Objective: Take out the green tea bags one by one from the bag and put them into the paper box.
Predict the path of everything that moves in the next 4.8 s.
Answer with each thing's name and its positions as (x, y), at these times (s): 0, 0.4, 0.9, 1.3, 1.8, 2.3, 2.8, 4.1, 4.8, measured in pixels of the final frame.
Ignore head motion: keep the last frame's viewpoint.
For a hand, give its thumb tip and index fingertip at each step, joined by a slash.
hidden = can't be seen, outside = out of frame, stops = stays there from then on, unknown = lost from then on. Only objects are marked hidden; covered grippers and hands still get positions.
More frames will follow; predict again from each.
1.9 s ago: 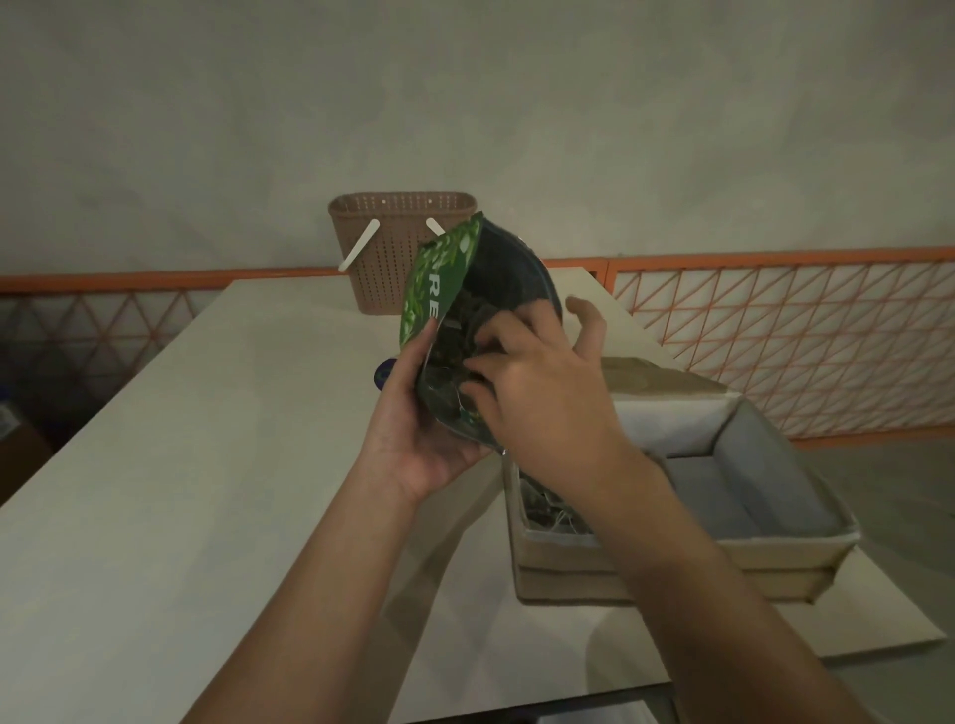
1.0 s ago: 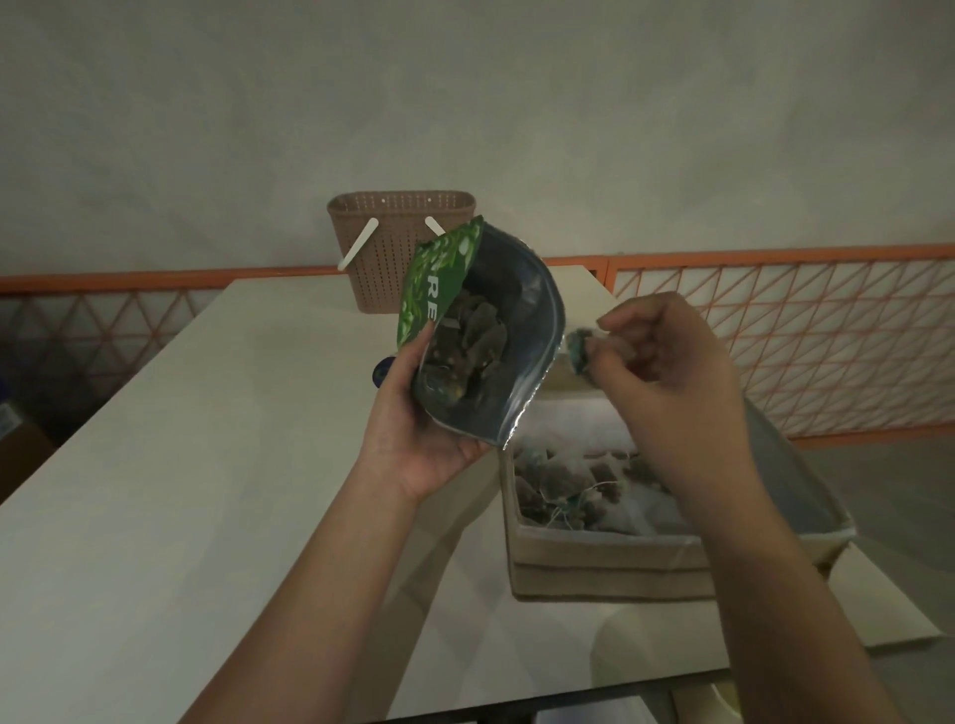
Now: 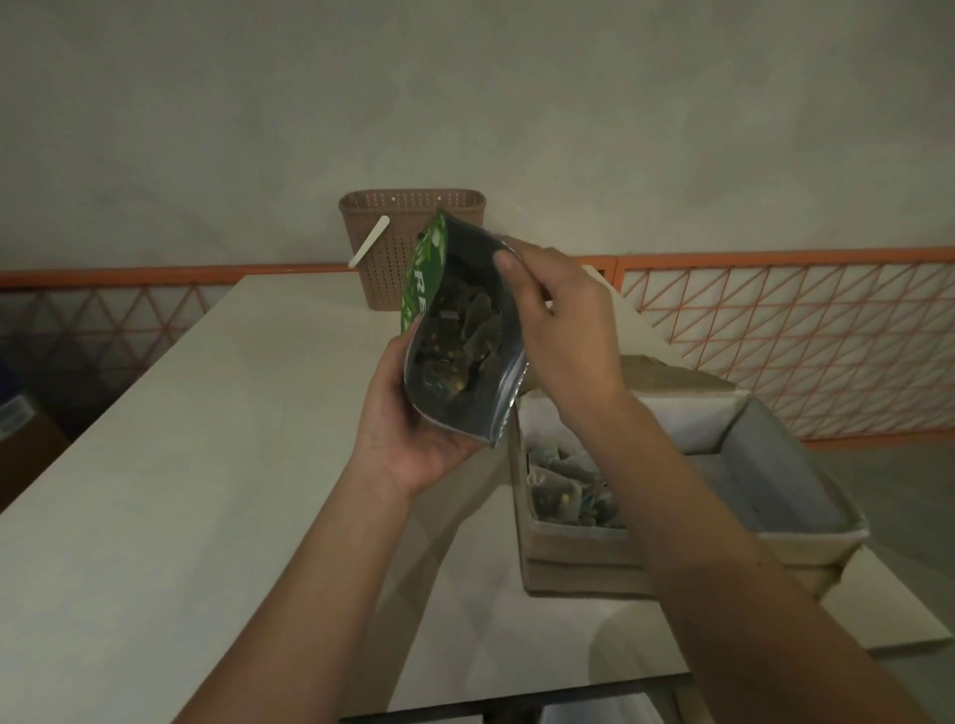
green tea pouch: (464, 325) (435, 305) (449, 311) (466, 322) (468, 313) (489, 324) (490, 326) (487, 324) (479, 346)
pyramid tea bag: hidden hidden (454, 351) (460, 375) (464, 384) (629, 313) hidden hidden hidden
left hand: (429, 324)/(491, 335) (395, 281)/(464, 281) (417, 284)/(483, 289) (431, 309)/(488, 315) (434, 315)/(500, 324) (442, 315)/(507, 324) (442, 320)/(508, 330) (438, 316)/(503, 329) (440, 325)/(504, 337)
right hand: (510, 253)/(490, 237) (493, 266)/(485, 213) (503, 272)/(497, 226) (480, 335)/(515, 299) (471, 378)/(475, 374) (642, 313)/(657, 321) (523, 376)/(530, 354) (597, 375)/(605, 370) (492, 253)/(501, 190)

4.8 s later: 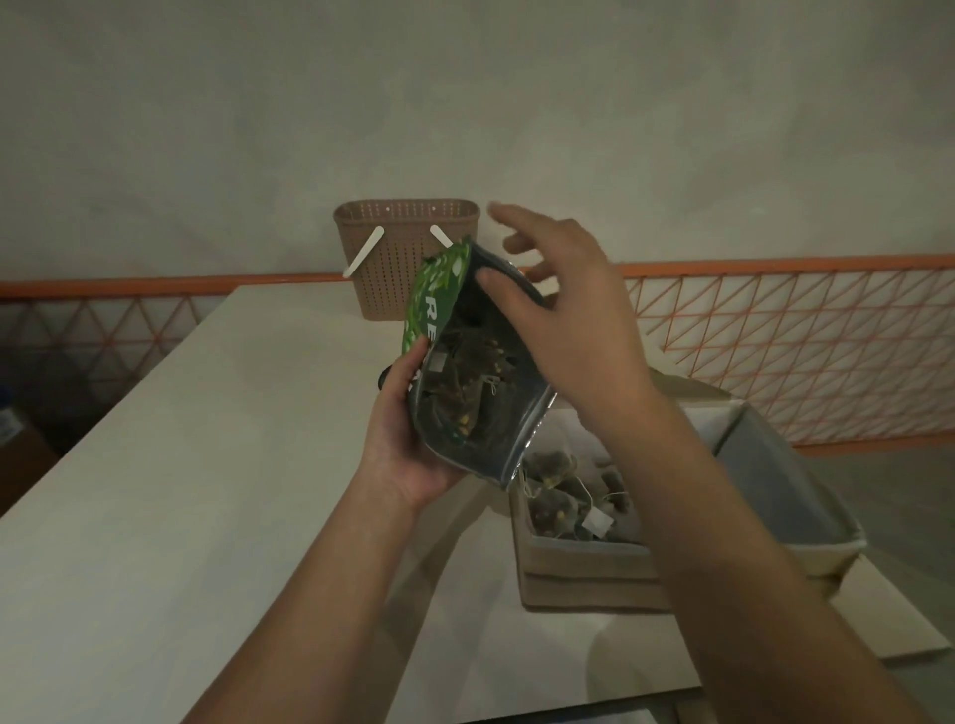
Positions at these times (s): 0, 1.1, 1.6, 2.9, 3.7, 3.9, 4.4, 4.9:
green tea pouch: (475, 358) (428, 337) (442, 358) (465, 330) (485, 338) stops
pyramid tea bag: hidden hidden hidden (481, 381) (617, 415) hidden hidden hidden
pyramid tea bag: hidden hidden hidden hidden (491, 383) (496, 387) (512, 424) hidden
left hand: (435, 338)/(500, 348) (412, 312)/(468, 310) (423, 331)/(476, 334) (417, 326)/(485, 339) (443, 334)/(492, 336) (449, 337)/(495, 339) (446, 338)/(491, 342) (442, 340)/(487, 339)
right hand: (488, 266)/(496, 204) (457, 281)/(430, 229) (466, 288)/(443, 237) (477, 400)/(497, 382) (591, 407)/(585, 389) (568, 389)/(581, 377) (566, 403)/(570, 383) (589, 402)/(568, 400)

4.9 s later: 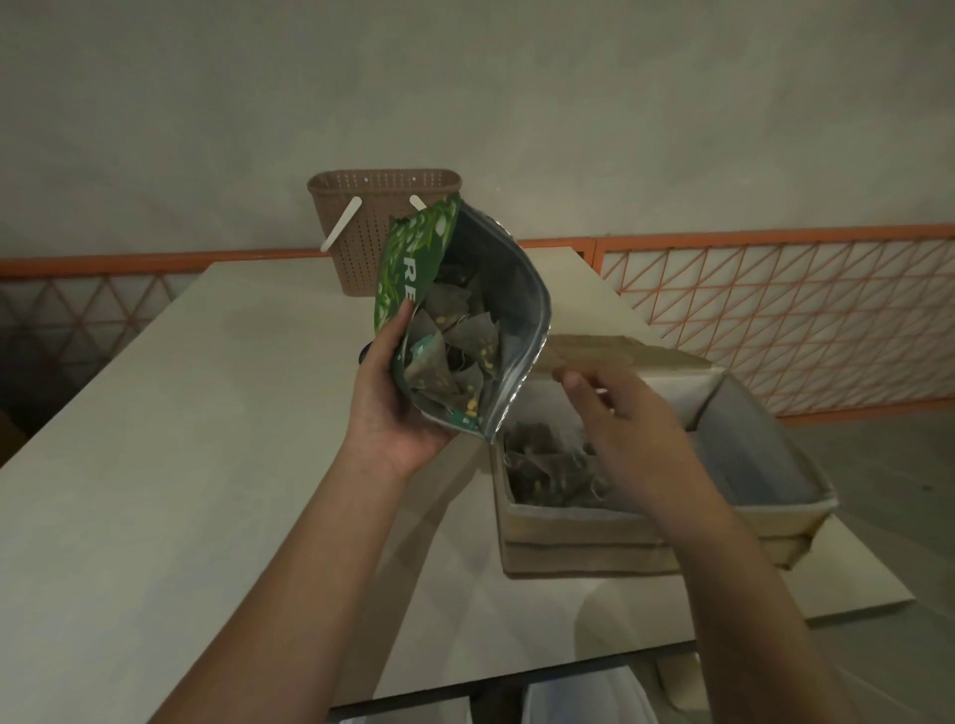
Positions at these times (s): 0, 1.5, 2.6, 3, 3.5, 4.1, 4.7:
pyramid tea bag: hidden hidden (487, 350) (563, 435) hidden hidden hidden
pyramid tea bag: hidden hidden hidden hidden hidden (611, 402) (558, 456)
right hand: (568, 371)/(547, 370) (622, 273)/(636, 281) (503, 364)/(500, 342) (538, 392)/(567, 408) (521, 360)/(529, 369) (650, 269)/(635, 283) (533, 485)/(523, 443)

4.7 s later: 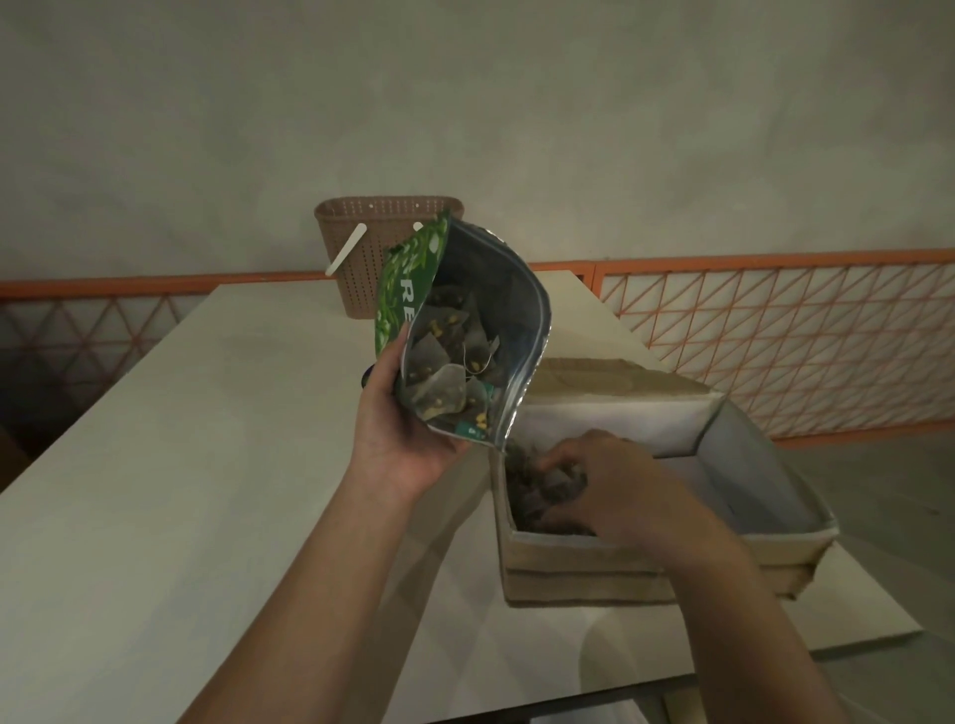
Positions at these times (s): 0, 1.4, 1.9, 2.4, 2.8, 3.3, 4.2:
pyramid tea bag: (439, 393) (574, 390) hidden hidden hidden hidden hidden
pyramid tea bag: hidden (463, 403) (457, 408) (470, 427) (486, 422) (587, 351) hidden
pyramid tea bag: hidden hidden hidden hidden hidden (460, 399) (481, 400)
right hand: (535, 511)/(525, 468) (564, 387)/(563, 377) (544, 394)/(543, 403) (446, 418)/(456, 411) (477, 413)/(490, 424) (619, 330)/(615, 349) (541, 382)/(543, 378)

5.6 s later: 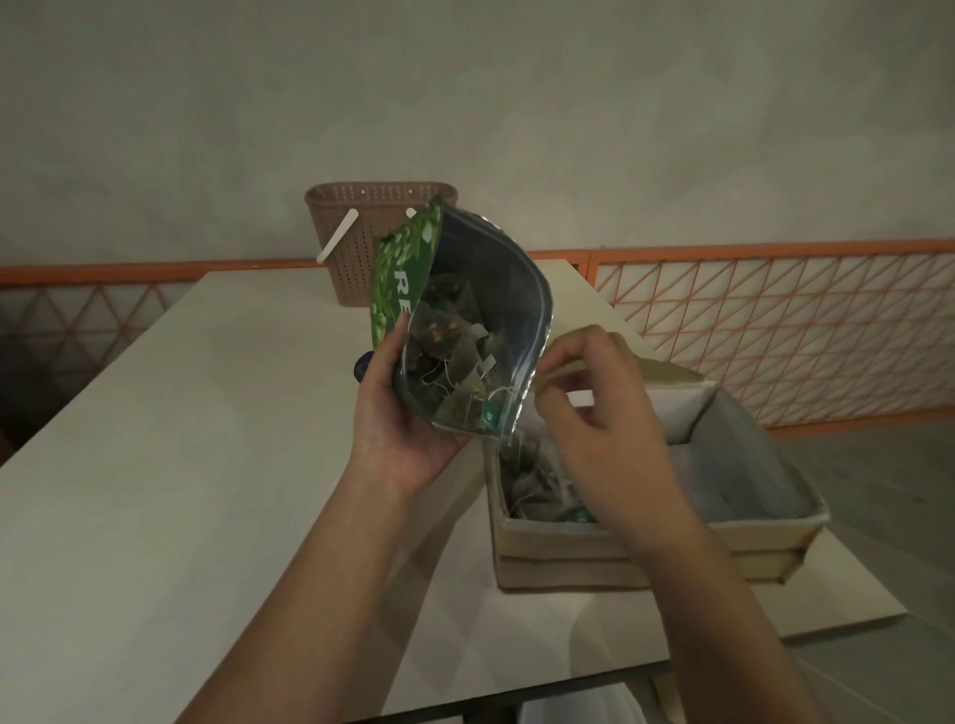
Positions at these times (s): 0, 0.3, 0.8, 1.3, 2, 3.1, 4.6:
green tea pouch: (464, 316) (467, 316) (463, 315) (463, 318) (465, 320) (434, 316) (466, 327)
pyramid tea bag: (467, 406) (475, 409) (574, 355) (533, 459) (524, 460) hidden hidden
left hand: (417, 320)/(475, 321) (419, 322)/(474, 323) (420, 317)/(472, 317) (425, 311)/(473, 311) (416, 320)/(469, 319) (404, 305)/(460, 298) (418, 321)/(467, 319)
right hand: (532, 384)/(534, 365) (446, 410)/(463, 384) (582, 342)/(584, 353) (541, 451)/(539, 441) (561, 377)/(560, 372) (486, 272)/(473, 219) (561, 381)/(560, 378)

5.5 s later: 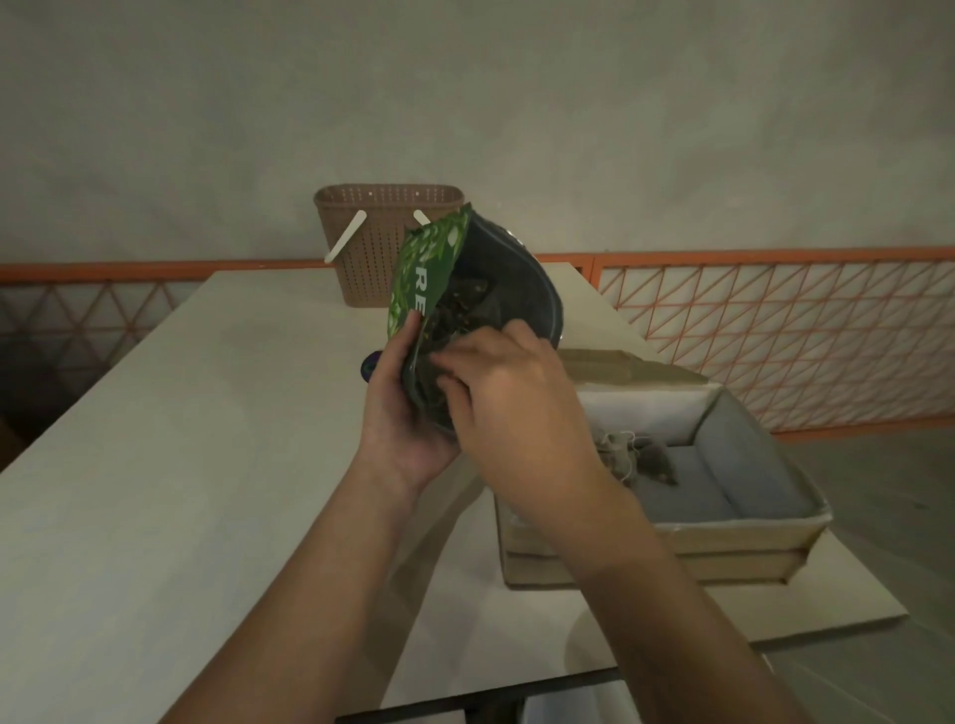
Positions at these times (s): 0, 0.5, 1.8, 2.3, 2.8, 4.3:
green tea pouch: (472, 306) (476, 315) (468, 311) (475, 308) (478, 320) (478, 331)
pyramid tea bag: hidden hidden hidden (454, 382) (635, 305) hidden
right hand: (446, 377)/(440, 367) (428, 399)/(450, 396) (475, 359)/(476, 346) (453, 371)/(458, 347) (631, 294)/(660, 285) (543, 292)/(555, 241)

